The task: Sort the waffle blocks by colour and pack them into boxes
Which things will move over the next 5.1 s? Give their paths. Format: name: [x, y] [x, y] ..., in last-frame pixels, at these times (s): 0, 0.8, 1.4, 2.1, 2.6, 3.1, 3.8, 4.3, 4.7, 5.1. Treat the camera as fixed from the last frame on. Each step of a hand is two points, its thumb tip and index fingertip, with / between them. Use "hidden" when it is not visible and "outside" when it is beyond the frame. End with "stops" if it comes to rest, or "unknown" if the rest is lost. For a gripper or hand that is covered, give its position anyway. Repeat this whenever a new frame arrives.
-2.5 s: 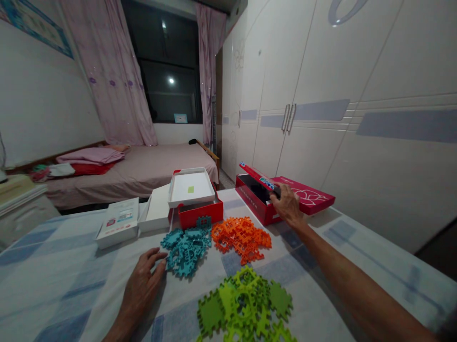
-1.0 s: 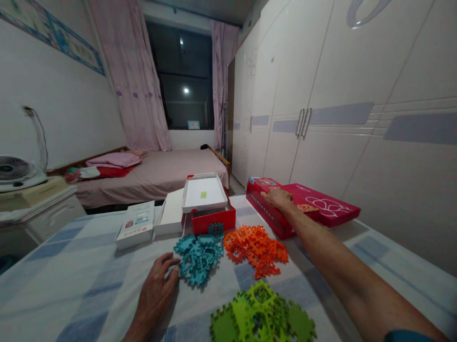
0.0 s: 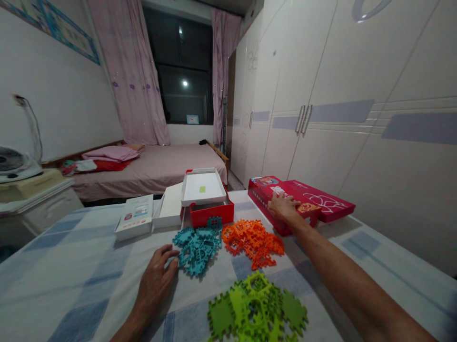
white patterned box lid: [203, 187] [203, 187] [198, 184] [152, 214] stops
red box with white interior: [211, 211] [211, 211] [211, 211] [209, 199] [213, 184] [397, 243] [415, 276] [417, 277] stops
handful of orange waffle blocks: hidden hidden hidden hidden hidden hidden hidden hidden [264, 246] [253, 239]
right hand: [271, 201]/[276, 196] [225, 202]/[226, 205] [213, 197]/[210, 199] [203, 214]/[203, 213] [207, 200]/[218, 193] outside outside/[453, 334] unknown

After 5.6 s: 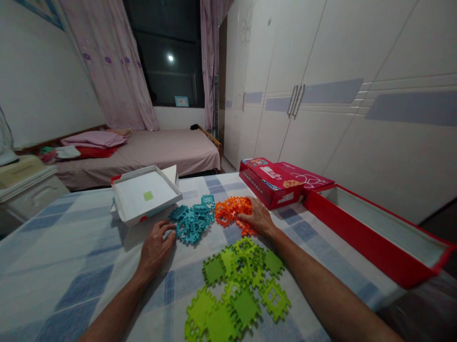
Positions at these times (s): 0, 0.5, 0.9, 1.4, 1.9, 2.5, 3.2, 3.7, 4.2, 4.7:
handful of orange waffle blocks: [244, 212] [257, 200] [356, 182] [360, 215] [360, 215] [360, 215] [360, 215] hidden hidden hidden
handful of orange waffle blocks: hidden hidden [240, 208] [240, 208] [240, 208] [233, 211] [263, 198] [353, 197] [357, 216] hidden
right hand: [239, 214]/[245, 198] [252, 199]/[257, 188] [342, 180]/[359, 171] [304, 193]/[301, 189] [248, 218]/[246, 214] [235, 219]/[228, 202] [256, 194]/[254, 187] [346, 189]/[355, 186] [266, 217]/[267, 211] [222, 214]/[225, 212]

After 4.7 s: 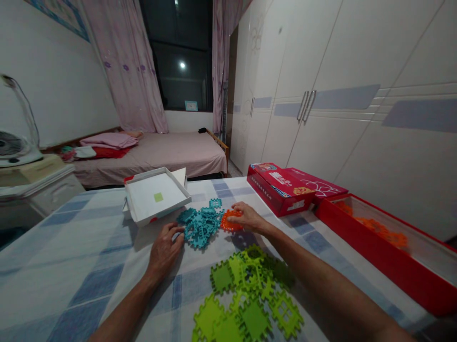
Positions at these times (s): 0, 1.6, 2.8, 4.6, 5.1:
white patterned box lid: [157, 196] [157, 196] [363, 168] [346, 211] [346, 211]
plain white small box: [180, 177] [180, 177] [180, 177] [180, 177] [162, 191]
left hand: [182, 234]/[185, 232] [182, 233]/[186, 232] [181, 234]/[185, 232] [182, 235]/[187, 232] [171, 207]/[174, 197]
right hand: [230, 219]/[234, 217] [295, 202]/[293, 197] [399, 199]/[410, 193] [316, 237]/[315, 228] [286, 241]/[281, 233]

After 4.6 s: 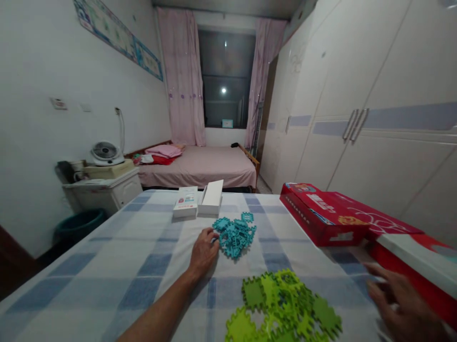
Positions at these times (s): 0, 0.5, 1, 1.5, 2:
plain white small box: [211, 199] [215, 198] [213, 201] [198, 273] [209, 283]
left hand: [216, 241]/[220, 239] [209, 213]/[212, 204] [206, 213]/[208, 215] [181, 315]/[187, 328] [203, 232]/[207, 225]
right hand: [371, 282]/[368, 270] [327, 276]/[320, 266] [324, 274]/[318, 266] stops

